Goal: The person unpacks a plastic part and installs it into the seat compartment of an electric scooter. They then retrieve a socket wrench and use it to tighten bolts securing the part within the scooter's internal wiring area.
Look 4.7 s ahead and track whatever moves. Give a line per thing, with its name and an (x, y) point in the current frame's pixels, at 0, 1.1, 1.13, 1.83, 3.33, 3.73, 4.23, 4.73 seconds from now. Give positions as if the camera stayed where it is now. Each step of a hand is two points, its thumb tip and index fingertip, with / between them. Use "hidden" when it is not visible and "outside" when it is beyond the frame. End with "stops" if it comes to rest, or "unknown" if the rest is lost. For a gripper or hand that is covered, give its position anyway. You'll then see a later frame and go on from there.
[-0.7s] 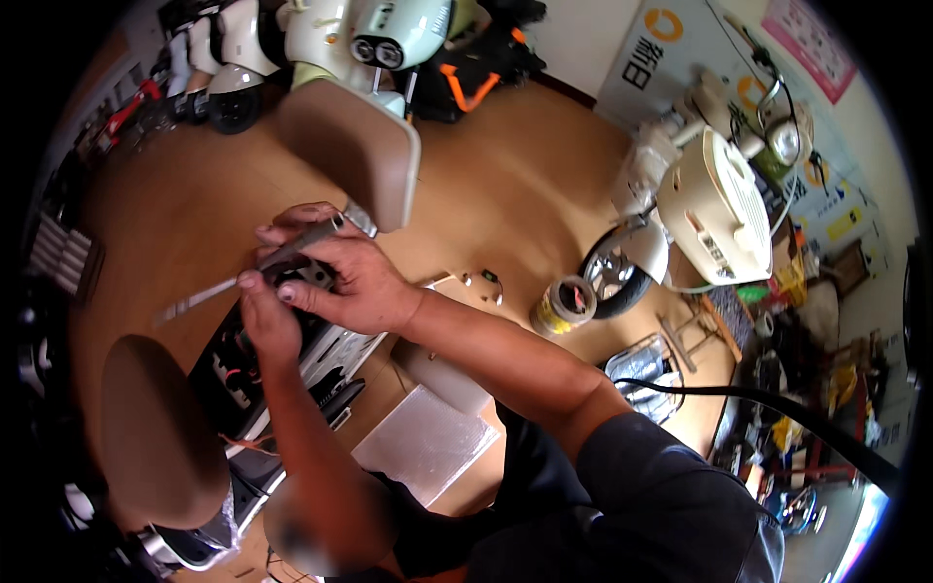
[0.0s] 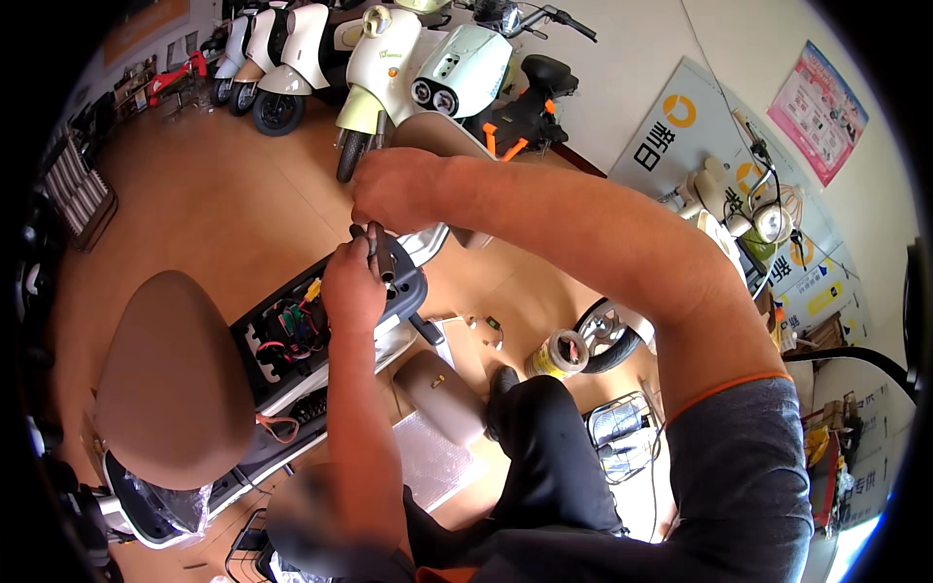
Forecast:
three-way metal socket wrench: (378, 204) (388, 211) (389, 211) (396, 224) (391, 208) (386, 212) (378, 213) (373, 224)
right hand: (380, 222)/(381, 218) (387, 226)/(393, 215) (385, 227)/(391, 215) (406, 233)/(406, 230) (378, 224)/(378, 214) (384, 222)/(383, 217) (378, 220)/(378, 218) (387, 223)/(382, 217)

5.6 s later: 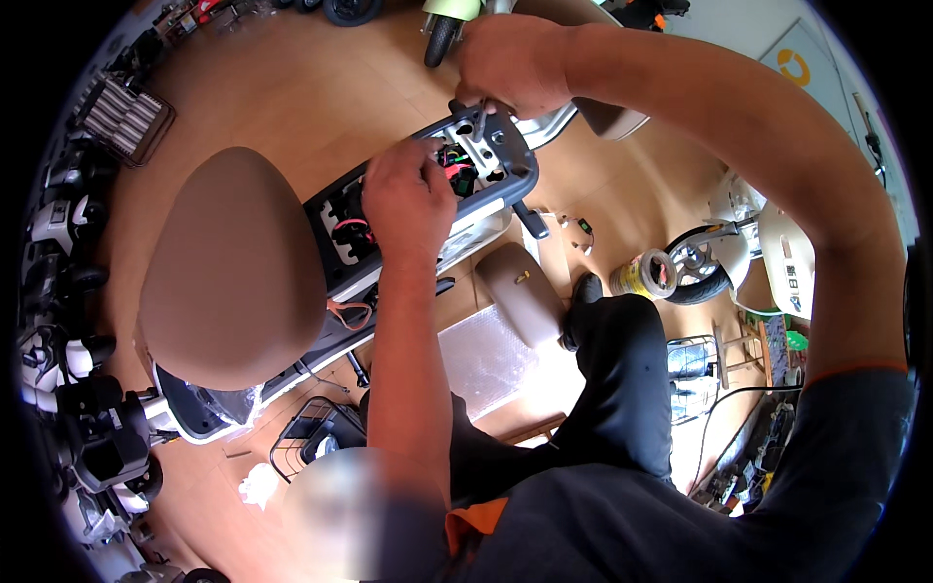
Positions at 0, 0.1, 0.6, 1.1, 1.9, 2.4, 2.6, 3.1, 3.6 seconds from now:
three-way metal socket wrench: (493, 87) (491, 87) (485, 102) (523, 119) (528, 111) (521, 118) (501, 116) (535, 95) (539, 113)
left hand: (428, 159)/(434, 145) (414, 155)/(415, 141) (440, 164)/(421, 146) (447, 167)/(410, 140) stops
right hand: (499, 101)/(497, 96) (498, 103)/(497, 95) (508, 106)/(503, 97) (525, 123)/(527, 117) (520, 111)/(517, 107) (520, 123)/(520, 114) (514, 121)/(514, 109) (545, 95)/(535, 93) (532, 103)/(526, 99)

